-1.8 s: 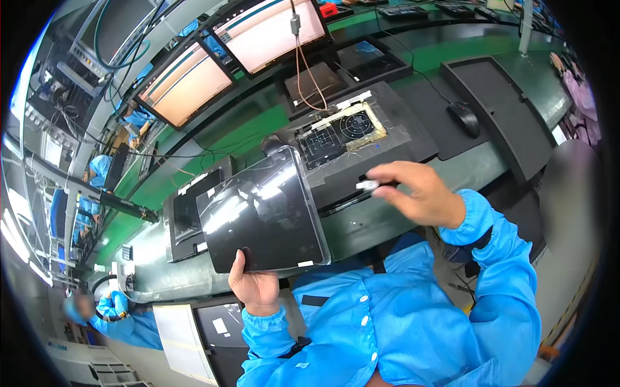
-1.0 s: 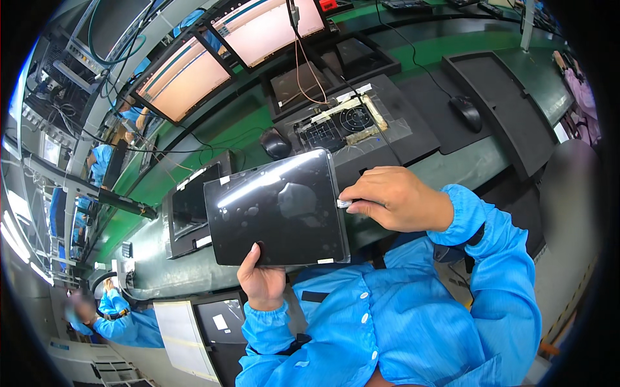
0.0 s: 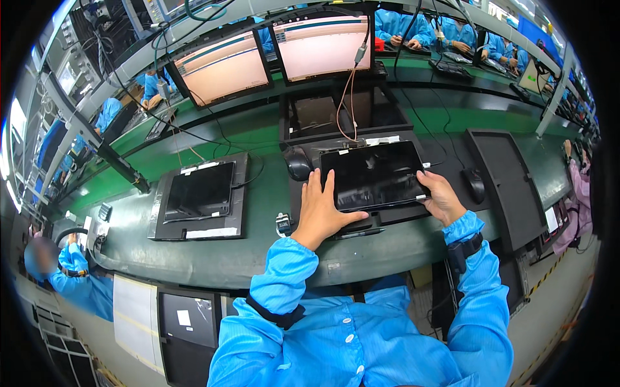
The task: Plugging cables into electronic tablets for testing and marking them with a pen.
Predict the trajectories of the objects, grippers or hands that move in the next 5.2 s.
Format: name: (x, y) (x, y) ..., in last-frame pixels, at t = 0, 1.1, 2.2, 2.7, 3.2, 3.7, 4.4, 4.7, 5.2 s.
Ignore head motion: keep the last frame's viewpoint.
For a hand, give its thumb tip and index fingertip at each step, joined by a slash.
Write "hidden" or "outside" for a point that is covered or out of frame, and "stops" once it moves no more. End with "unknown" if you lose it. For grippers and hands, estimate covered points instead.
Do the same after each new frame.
black tablet in plastic film: (312, 114) (312, 114) (312, 114) (312, 114) (312, 114) (395, 107) (476, 115) (503, 144) (500, 150)
black tablet in plastic film: (373, 106) (373, 106) (373, 106) (321, 110) (437, 98) (437, 106) (510, 154) (525, 196) (521, 202)
black foam tray: (509, 186) (516, 190) (475, 289) (475, 289) (475, 289) (475, 289) (475, 289) (475, 289) hidden
black foam tray: (343, 112) (343, 112) (343, 112) (294, 117) (416, 102) (417, 113) (491, 137) (511, 172) (509, 178)
left hand: (363, 215)/(328, 172) (350, 204)/(326, 174) (356, 206)/(330, 176) (359, 213)/(334, 182) (356, 213)/(331, 181) (355, 216)/(331, 184) (352, 212)/(328, 182) (353, 209)/(330, 180) (363, 205)/(338, 176)
right hand: (417, 170)/(410, 171) (510, 237)/(518, 236) (451, 163)/(449, 156) (361, 127)/(362, 124) (395, 147)/(395, 141) (456, 136)/(459, 127) (496, 172)/(504, 173) (503, 203)/(511, 206) (479, 194)/(484, 186)

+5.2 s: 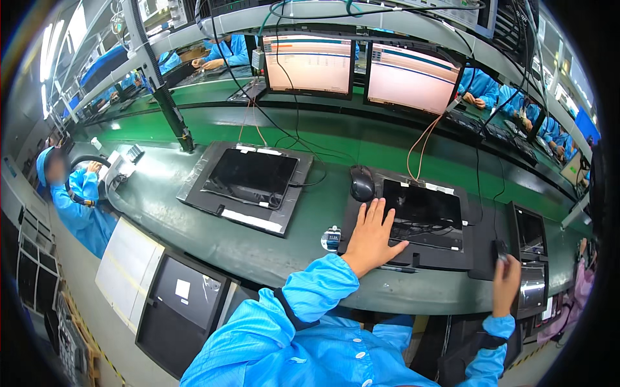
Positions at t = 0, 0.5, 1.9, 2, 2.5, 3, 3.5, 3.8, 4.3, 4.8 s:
black tablet in plastic film: (251, 177) (251, 177) (251, 177) (251, 177) (251, 177) (251, 177) (253, 178) (241, 176) (165, 322) (170, 347)
black cable with dark plug: (296, 185) (296, 185) (296, 185) (296, 185) (296, 185) (296, 185) (300, 182) (293, 170) (298, 176) (303, 182)
left hand: (404, 242)/(391, 208) (367, 325)/(376, 304) (300, 243)/(287, 252) (301, 243)/(287, 251) (302, 243)/(289, 251) (242, 216)/(231, 185) (261, 216)/(251, 181) (238, 191)/(247, 171) (137, 318)/(144, 313) (156, 353)/(155, 344)
right hand: (500, 266)/(506, 260) (387, 263)/(387, 264) (359, 278)/(363, 277) (359, 279)/(362, 278) (359, 279)/(363, 278) (346, 201)/(349, 190) (298, 191)/(301, 182) (288, 181)/(297, 164) (356, 174)/(365, 160) (377, 211)/(379, 190)

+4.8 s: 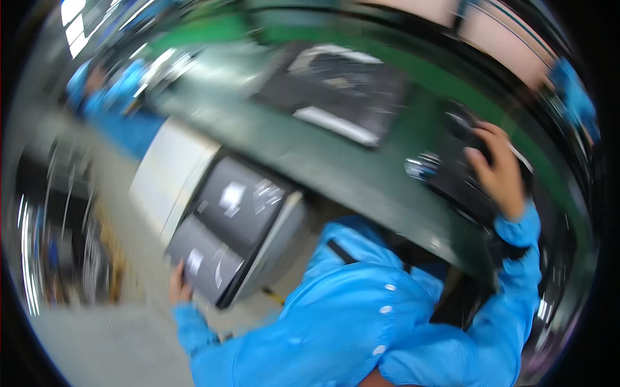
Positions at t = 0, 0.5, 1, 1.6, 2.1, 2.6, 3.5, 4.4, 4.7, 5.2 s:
black tablet in plastic film: (570, 249) (570, 249) (561, 247) (582, 255) (414, 162) (280, 117) (303, 118) (340, 77) stops
black cable with dark plug: (402, 98) (405, 105) (405, 105) (405, 105) (406, 109) (407, 112) (368, 127) (398, 93) hidden hidden
left hand: (187, 266)/(188, 256) (261, 170)/(251, 155) (425, 214)/(433, 196) (470, 347)/(526, 361) (385, 185)/(396, 166) (268, 137)/(274, 136) (294, 134)/(307, 124) (347, 82)/(367, 89) (327, 109)/(311, 91) (326, 111)/(308, 81)
right hand: (474, 154)/(479, 133) (553, 279)/(553, 282) (560, 264)/(564, 262) unknown

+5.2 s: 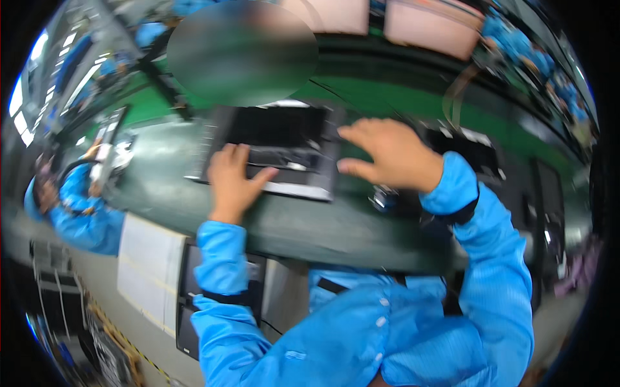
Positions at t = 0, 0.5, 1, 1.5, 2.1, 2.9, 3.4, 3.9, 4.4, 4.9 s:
black tablet in plastic film: (207, 342) (207, 342) (207, 342) (207, 342) (207, 342) (209, 342) (202, 345) (191, 351) (171, 360) (171, 360)
black tablet in plastic film: (215, 279) (215, 279) (215, 279) (215, 279) (215, 279) (215, 288) (151, 251) stops
black foam tray: hidden hidden hidden hidden hidden hidden (513, 316) (518, 318) hidden (213, 374)
black foam tray: (221, 300) (221, 300) (221, 300) (221, 300) (221, 300) (212, 317) (143, 270) stops
black pen: hidden (439, 223) (344, 301) (230, 291) (221, 344) (236, 329) (489, 302) (485, 322) (506, 337) (386, 293)
left hand: (270, 172)/(243, 146) (258, 181)/(237, 151) (269, 328)/(243, 316) (229, 355)/(209, 357) (229, 356)/(219, 350) (270, 339)/(243, 331) (169, 284)/(160, 284) (319, 238)/(324, 241) (348, 321)/(352, 252) (256, 357)/(259, 333)
right hand: (351, 170)/(351, 136) (455, 236)/(457, 224) (353, 286)/(347, 278) (238, 286)/(239, 283) (231, 342)/(228, 339) (255, 305)/(243, 298) (484, 289)/(491, 281) (471, 316)/(483, 315) (502, 312)/(505, 316) (372, 273)/(369, 272)

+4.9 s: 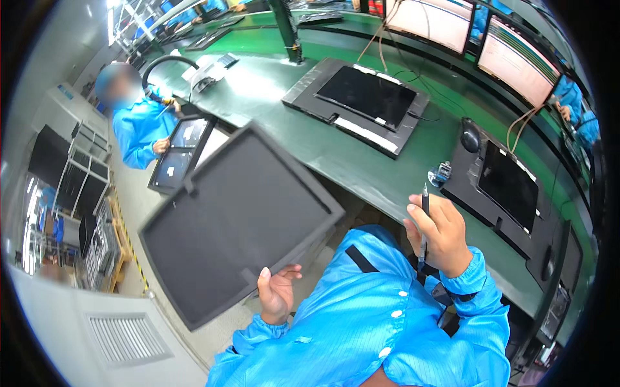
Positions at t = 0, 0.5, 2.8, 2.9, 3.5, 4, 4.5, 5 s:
black foam tray: (240, 223) (260, 209) stops
black pen: (424, 224) (470, 231) (473, 223) stops
left hand: (263, 272)/(278, 252) (298, 238)/(322, 245) (311, 185)/(306, 165) (325, 186)/(322, 168) (415, 197)/(419, 189) (408, 193)/(412, 188) (415, 197)/(418, 192) (419, 195)/(423, 191)
right hand: (411, 223)/(413, 211) (466, 244)/(484, 230) (543, 261)/(555, 255) (542, 262)/(554, 255) (539, 265)/(548, 257) (552, 265)/(561, 264) (548, 291)/(555, 288) (557, 289)/(559, 297)

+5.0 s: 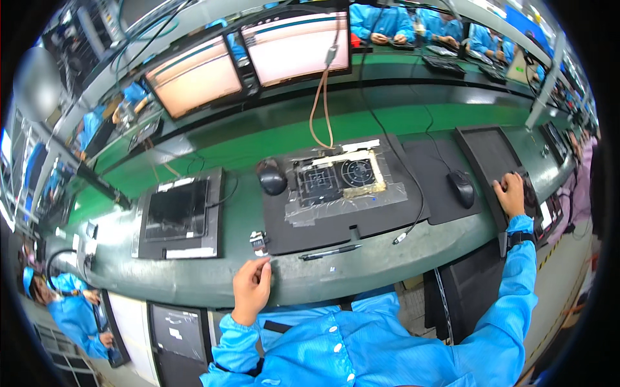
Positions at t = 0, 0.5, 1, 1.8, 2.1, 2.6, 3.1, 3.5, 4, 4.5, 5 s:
black tablet in plastic film: (523, 195) (526, 175) (316, 270) (288, 316) (290, 317) (289, 316) (291, 310) (363, 198) (350, 183) (345, 183) (338, 187)
black cable with white plug: (400, 237) (400, 237) (400, 237) (392, 242) (323, 300) (316, 303) (337, 285) (433, 180) (406, 172) stops
left hand: (267, 265)/(267, 259) (342, 309)/(344, 276) (308, 288)/(311, 275) (268, 333)/(265, 323) (275, 331)/(271, 324) (277, 331)/(274, 325) (280, 321)/(281, 302) (319, 241)/(288, 199) (342, 226)/(313, 182) (339, 219)/(314, 186) (347, 247)/(337, 222)
right hand: (497, 182)/(506, 185) (560, 121)/(547, 126) (401, 175)/(396, 180) (393, 249)/(394, 238) (339, 300)/(326, 296) (337, 300)/(322, 300) (340, 313)/(336, 289) (424, 190)/(413, 187) (396, 183)/(403, 176) (395, 209)/(399, 184) (363, 248)/(362, 240)

